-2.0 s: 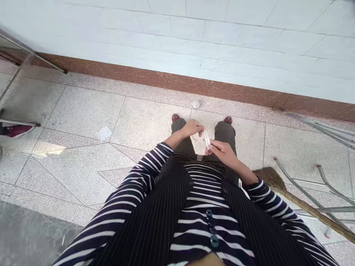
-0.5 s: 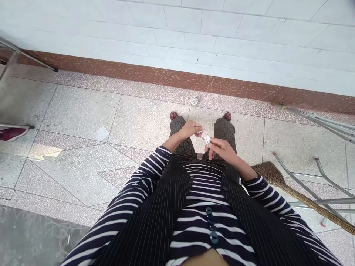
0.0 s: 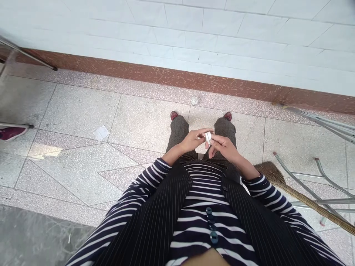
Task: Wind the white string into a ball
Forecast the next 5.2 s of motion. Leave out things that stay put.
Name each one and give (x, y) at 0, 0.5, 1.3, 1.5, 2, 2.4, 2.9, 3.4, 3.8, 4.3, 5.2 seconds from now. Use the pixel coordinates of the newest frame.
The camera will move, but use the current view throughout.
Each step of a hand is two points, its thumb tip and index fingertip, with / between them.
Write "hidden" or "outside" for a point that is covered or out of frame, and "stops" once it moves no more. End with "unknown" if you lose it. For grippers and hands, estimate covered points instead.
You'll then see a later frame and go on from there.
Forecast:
white string bundle: (209, 137) (213, 134) (211, 136) (210, 135) (211, 136) (210, 140) (212, 132) (211, 139) (214, 128) (210, 138) (210, 131)
left hand: (210, 138)/(214, 134) (211, 148)/(210, 153) (206, 135)/(211, 129) (210, 137)/(212, 136) (208, 147)/(207, 152) (208, 134)/(205, 141) (207, 147)/(203, 154) (209, 134)/(207, 140) (211, 150)/(206, 157) (207, 133)/(207, 137) (212, 132)/(212, 138)
right hand: (209, 141)/(201, 139) (215, 128)/(213, 122) (212, 140)/(204, 136) (211, 140)/(203, 137) (212, 137)/(209, 133) (209, 147)/(210, 152) (208, 146)/(208, 126) (211, 146)/(206, 142) (209, 142)/(210, 121) (211, 146)/(204, 140) (213, 132)/(211, 133)

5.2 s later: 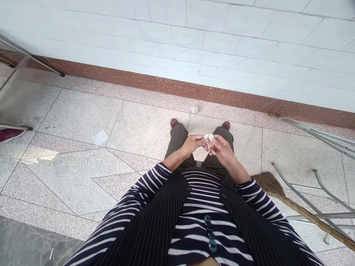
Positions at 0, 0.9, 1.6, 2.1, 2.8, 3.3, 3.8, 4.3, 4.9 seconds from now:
left hand: (211, 140)/(211, 145) (209, 138)/(209, 146) (205, 141)/(202, 147) (204, 151)/(202, 156) (207, 141)/(207, 145) (205, 138)/(208, 143) (207, 139)/(209, 141) (204, 151)/(204, 152) (206, 141)/(206, 143)
right hand: (212, 139)/(210, 140) (212, 141)/(205, 137) (205, 158)/(204, 142) (211, 148)/(209, 129) (211, 153)/(205, 135) (212, 146)/(204, 132) (210, 143)/(203, 135) (206, 154)/(209, 132) (213, 152)/(206, 146)

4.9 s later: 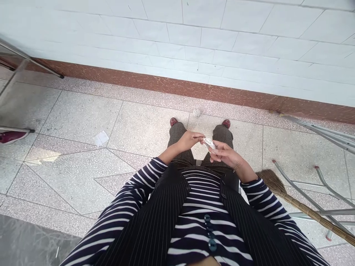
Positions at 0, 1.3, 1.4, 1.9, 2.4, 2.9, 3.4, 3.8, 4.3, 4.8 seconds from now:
white string bundle: (210, 143) (209, 139) (210, 139) (210, 138) (209, 136) (209, 134) (210, 136) (210, 140) (207, 139) (218, 132)
left hand: (205, 139)/(205, 142) (208, 141)/(211, 134) (207, 142)/(212, 131) (210, 138)/(211, 136) (208, 134)/(208, 130) (209, 129)/(209, 128) (210, 130)/(210, 130) (211, 135)/(213, 134) (209, 135)/(210, 137) (211, 136)/(209, 141)
right hand: (212, 151)/(205, 145) (213, 143)/(206, 144) (214, 142)/(207, 140) (215, 138)/(211, 139) (214, 133)/(212, 132) (210, 138)/(210, 127) (207, 139)/(206, 129) (204, 144)/(203, 142) (207, 143)/(209, 145) (216, 134)/(216, 139)

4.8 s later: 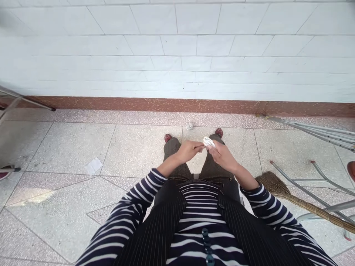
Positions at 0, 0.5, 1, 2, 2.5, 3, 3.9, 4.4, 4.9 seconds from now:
white string bundle: (209, 143) (200, 151) (202, 156) (202, 165) (253, 127) (346, 154) (216, 134) (200, 158) (210, 149)
left hand: (203, 147)/(202, 153) (200, 144)/(201, 147) (200, 152)/(198, 156) (201, 155)/(198, 161) (197, 161)/(194, 166) (156, 84)/(156, 93) (208, 144)/(210, 149) (197, 144)/(199, 147) (202, 161)/(202, 165)
right hand: (207, 146)/(208, 150) (203, 156)/(203, 157) (204, 157)/(205, 158) (203, 165)/(203, 167) (249, 129)/(246, 134) outside/(331, 149) (215, 137)/(217, 143) (200, 157)/(198, 159) (213, 148)/(212, 149)

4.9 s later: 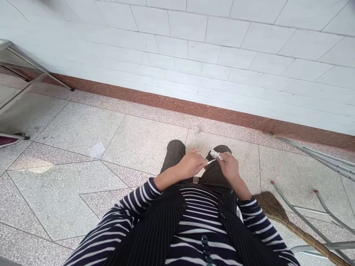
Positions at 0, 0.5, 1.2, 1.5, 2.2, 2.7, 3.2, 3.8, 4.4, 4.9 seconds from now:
white string bundle: (215, 154) (220, 156) (212, 160) (207, 154) (201, 161) (210, 159) (214, 157) (229, 149) (234, 144) (207, 158)
left hand: (207, 165)/(206, 169) (209, 164)/(207, 169) (206, 161)/(206, 169) (207, 163)/(204, 167) (203, 154)/(203, 158) (206, 165)/(203, 169) (209, 165)/(206, 168) (207, 158)/(207, 161) (207, 167)/(205, 173) (212, 158)/(215, 153)
right hand: (219, 155)/(217, 156) (218, 159)/(216, 157) (212, 163)/(211, 162) (209, 156)/(209, 154) (206, 164)/(202, 161) (214, 160)/(211, 158) (215, 159)/(214, 156) (228, 154)/(227, 151) (233, 145)/(235, 142) (212, 159)/(209, 154)

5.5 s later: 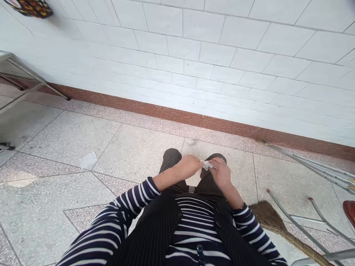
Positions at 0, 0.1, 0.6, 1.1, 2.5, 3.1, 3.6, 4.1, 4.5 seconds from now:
white string bundle: (207, 165) (202, 170) (219, 157) (214, 153) (240, 143) (304, 150) (295, 165) (288, 179) (251, 171)
left hand: (201, 167)/(198, 171) (201, 164)/(199, 168) (199, 161)/(199, 165) (214, 161)/(218, 149) (195, 162)/(195, 166) (191, 139)/(195, 140) (178, 136)/(180, 138) (179, 99)/(180, 102) (199, 97)/(200, 100)
right hand: (209, 167)/(205, 165) (206, 172)/(203, 171) (219, 160)/(218, 157) (214, 157)/(215, 152) (236, 149)/(241, 144) (290, 157)/(309, 152) unknown

